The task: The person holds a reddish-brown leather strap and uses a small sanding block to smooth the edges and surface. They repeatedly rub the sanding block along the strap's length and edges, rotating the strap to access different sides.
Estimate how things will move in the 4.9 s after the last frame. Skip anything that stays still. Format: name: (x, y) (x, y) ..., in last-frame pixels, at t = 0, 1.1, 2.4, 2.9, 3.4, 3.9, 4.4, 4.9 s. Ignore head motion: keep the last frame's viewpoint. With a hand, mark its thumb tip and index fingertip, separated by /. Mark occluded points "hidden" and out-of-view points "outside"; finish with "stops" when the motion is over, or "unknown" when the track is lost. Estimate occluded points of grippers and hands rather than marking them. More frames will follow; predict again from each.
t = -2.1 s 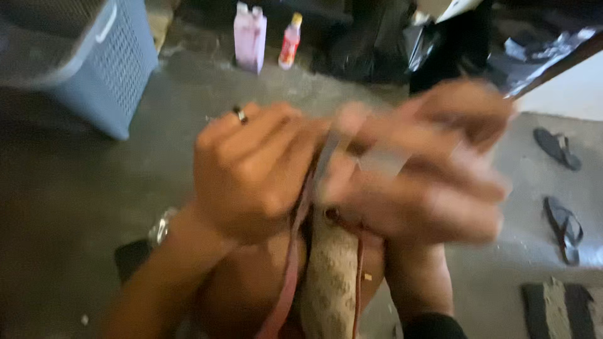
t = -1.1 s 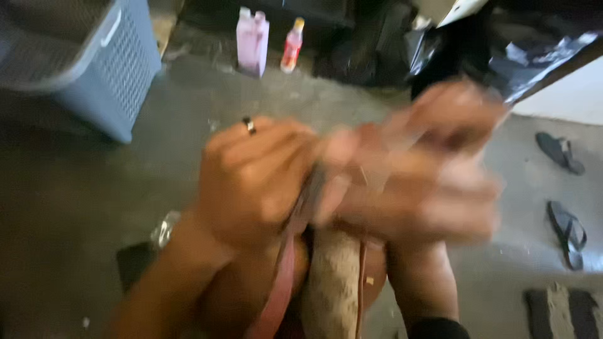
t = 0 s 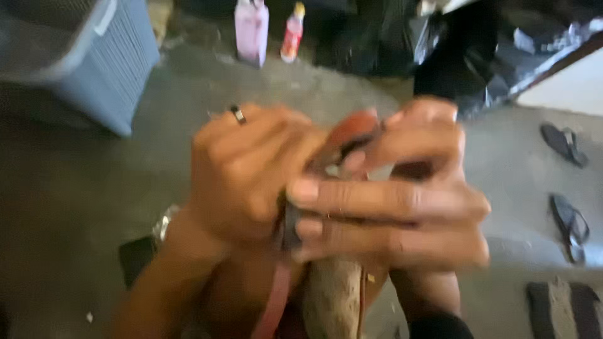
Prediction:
reddish-brown leather strap: (283, 259) (304, 185) (298, 215) (282, 173) (273, 174) (283, 187) (275, 239) (265, 256)
small gray sanding block: (291, 218) (354, 109) (314, 168) (431, 60) (404, 92) (333, 144) (280, 182) (273, 204)
left hand: (303, 146)/(312, 144) (311, 152)/(321, 140) (319, 145)/(326, 136) (323, 140)/(333, 138) (311, 145)/(330, 137) (306, 148)/(313, 143) (279, 131)/(294, 149) (288, 166)/(296, 150)
right hand: (393, 112)/(417, 78) (411, 132)/(503, 82) (343, 164)/(319, 178) (431, 91)/(431, 81) (404, 129)/(413, 118) (334, 163)/(347, 160) (308, 207)/(282, 195) (311, 185)/(300, 201)

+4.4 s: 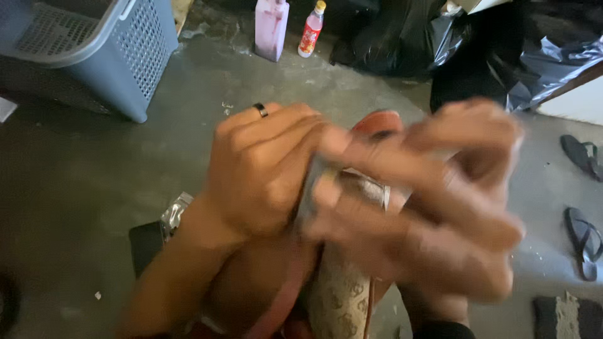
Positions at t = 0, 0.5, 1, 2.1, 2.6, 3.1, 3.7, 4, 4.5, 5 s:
reddish-brown leather strap: (298, 243) (288, 259) (309, 194) (293, 251) (297, 235) (314, 190) (304, 184) (303, 177) (308, 179) (326, 167)
small gray sanding block: (311, 188) (294, 208) (333, 127) (292, 208) (308, 193) (337, 117) (384, 101) (384, 100) (385, 97) (360, 92)
left hand: (309, 138)/(319, 156) (319, 173)/(321, 156) (331, 139)/(309, 152) (301, 130)/(300, 152) (321, 131)/(315, 146) (312, 142)/(324, 129) (339, 138)/(318, 158) (337, 139)/(328, 155) (336, 137)/(320, 154) (314, 119)/(307, 131)
right hand: (339, 214)/(310, 201) (333, 192)/(321, 207) (329, 149)/(348, 134) (384, 154)/(453, 95) (320, 191)/(318, 194) (328, 154)/(348, 182) (387, 119)/(394, 114) (386, 121)/(394, 117) (384, 118)/(397, 111) (356, 109)/(370, 104)

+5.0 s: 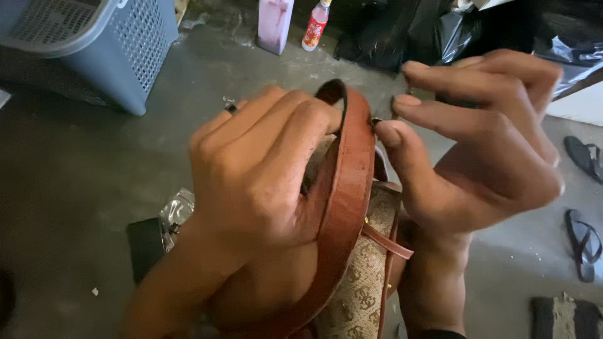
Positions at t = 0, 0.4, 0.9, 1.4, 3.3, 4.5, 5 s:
reddish-brown leather strap: (351, 184) (349, 182) (363, 173) (339, 168) (315, 177) (308, 174) (303, 177)
small gray sanding block: (389, 98) (384, 99) (418, 98) (368, 156) (324, 208) (293, 237) (321, 185)
left hand: (339, 130)/(328, 142) (319, 131)/(336, 139) (358, 154)/(357, 167) (340, 133)/(356, 132) (317, 117)/(357, 123) (321, 132)/(352, 124) (326, 124)/(358, 113)
right hand: (386, 118)/(398, 111) (380, 112)/(391, 112) (411, 115)/(427, 107) (370, 196)/(375, 170) (469, 137)/(497, 142) (407, 275)/(307, 221) (351, 205)/(325, 187)

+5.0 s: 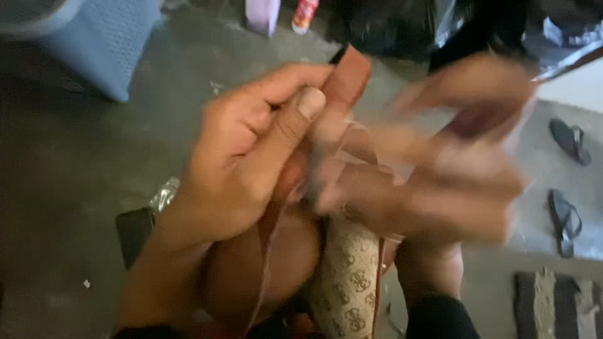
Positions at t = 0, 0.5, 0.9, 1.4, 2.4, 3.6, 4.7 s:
reddish-brown leather strap: (296, 169) (286, 176) (277, 172) (304, 166) (304, 152) (296, 168) (285, 178)
small gray sanding block: (315, 177) (308, 161) (295, 171) (342, 146) (347, 115) (312, 156) (293, 196)
left hand: (319, 111)/(353, 99) (306, 99)/(345, 84) (305, 94)/(342, 78) (310, 111)/(348, 83) (311, 99)/(343, 75) (300, 105)/(318, 67) (313, 93)/(336, 62)
right hand: (348, 198)/(319, 179) (416, 153)/(385, 132) (325, 206)/(297, 203) (355, 184)/(354, 154) (359, 156)/(330, 155) (406, 169)/(373, 196) (317, 184)/(301, 188)

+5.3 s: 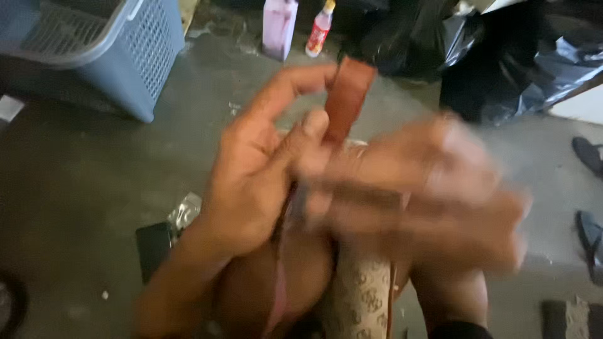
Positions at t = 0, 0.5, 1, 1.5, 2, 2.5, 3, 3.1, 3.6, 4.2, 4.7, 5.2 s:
reddish-brown leather strap: (290, 193) (318, 157) (295, 161) (301, 167) (321, 157) (323, 154) (345, 162) (352, 166) (344, 193) (331, 194) (323, 202) (325, 198)
small gray sanding block: (298, 200) (282, 220) (321, 139) (428, 85) (411, 101) (404, 103) (386, 143) (387, 136) (383, 140) (354, 167) (334, 203) (344, 175)
left hand: (323, 111)/(344, 80) (321, 108)/(341, 67) (314, 112)/(338, 67) (306, 115)/(329, 72) (317, 114)/(347, 83) (323, 114)/(351, 86) (344, 130)/(372, 102) (349, 141)/(368, 101) (354, 158)/(311, 192) (332, 128)/(289, 181) (325, 123)/(286, 170) (320, 126)/(283, 179)
right hand: (329, 223)/(301, 219) (440, 157)/(374, 163) (363, 150)/(403, 151) (433, 111)/(443, 84) (412, 125)/(427, 119) (410, 131)/(419, 120) (393, 166)/(401, 158) (390, 161)/(400, 149) (391, 165)/(395, 153) (354, 189)/(368, 186) (330, 216)/(346, 209) (340, 194)/(362, 186)

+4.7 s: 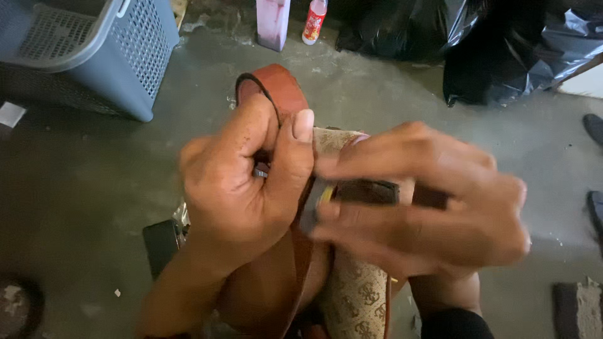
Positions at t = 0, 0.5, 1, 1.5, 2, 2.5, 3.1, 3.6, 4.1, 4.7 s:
reddish-brown leather strap: (304, 202) (306, 199) (304, 199) (315, 214) (308, 210) (308, 212) (306, 212) (305, 206) (299, 204) (298, 199)
small gray sanding block: (315, 203) (325, 173) (320, 191) (339, 178) (324, 185) (319, 205) (321, 187) (320, 190) (312, 213) (351, 170)
left hand: (301, 121)/(265, 171) (296, 125)/(262, 181) (290, 131)/(263, 186) (306, 153)/(271, 193) (297, 149)/(272, 188) (305, 152)/(273, 189) (300, 144)/(285, 171) (292, 140)/(266, 183) (285, 137)/(259, 184) (279, 140)/(254, 185)
right hand: (311, 217)/(328, 209) (322, 194)/(344, 184) (318, 218)/(338, 180) (342, 175)/(352, 145) (327, 181)/(347, 160) (333, 190)/(344, 165) (327, 179)/(343, 158) (324, 182)/(340, 167) (320, 189)/(335, 176) (368, 155)/(384, 132)

